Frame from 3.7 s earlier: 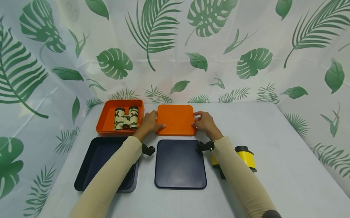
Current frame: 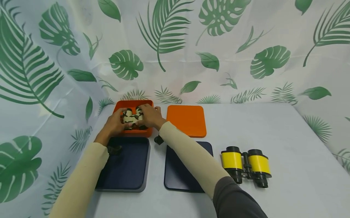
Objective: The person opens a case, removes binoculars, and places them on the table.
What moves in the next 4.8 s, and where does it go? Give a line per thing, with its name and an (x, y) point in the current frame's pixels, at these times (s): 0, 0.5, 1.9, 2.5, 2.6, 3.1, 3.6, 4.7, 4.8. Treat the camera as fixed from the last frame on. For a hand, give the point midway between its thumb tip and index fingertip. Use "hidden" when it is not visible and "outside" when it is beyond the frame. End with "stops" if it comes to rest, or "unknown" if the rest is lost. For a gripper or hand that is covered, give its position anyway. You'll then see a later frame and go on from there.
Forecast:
camouflage binoculars: (133, 119) (132, 119) (140, 105) (157, 104) (160, 104) (178, 105) (191, 107) (209, 112) (211, 113)
left hand: (136, 115) (135, 116) (140, 102) (157, 101) (160, 101) (178, 102) (192, 103) (211, 109) (212, 109)
right hand: (143, 115) (143, 115) (151, 101) unknown

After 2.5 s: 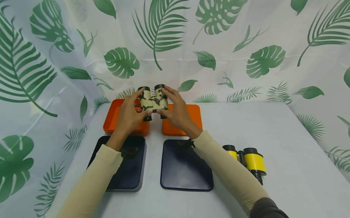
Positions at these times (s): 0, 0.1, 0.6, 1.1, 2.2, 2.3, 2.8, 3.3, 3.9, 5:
camouflage binoculars: (154, 103) (156, 103) (175, 104) (188, 106) (206, 111) (207, 112) (211, 115) (216, 118) (218, 120) (221, 121)
left hand: (154, 100) (157, 100) (175, 101) (189, 102) (207, 108) (209, 108) (213, 111) (218, 114) (221, 116) (222, 115)

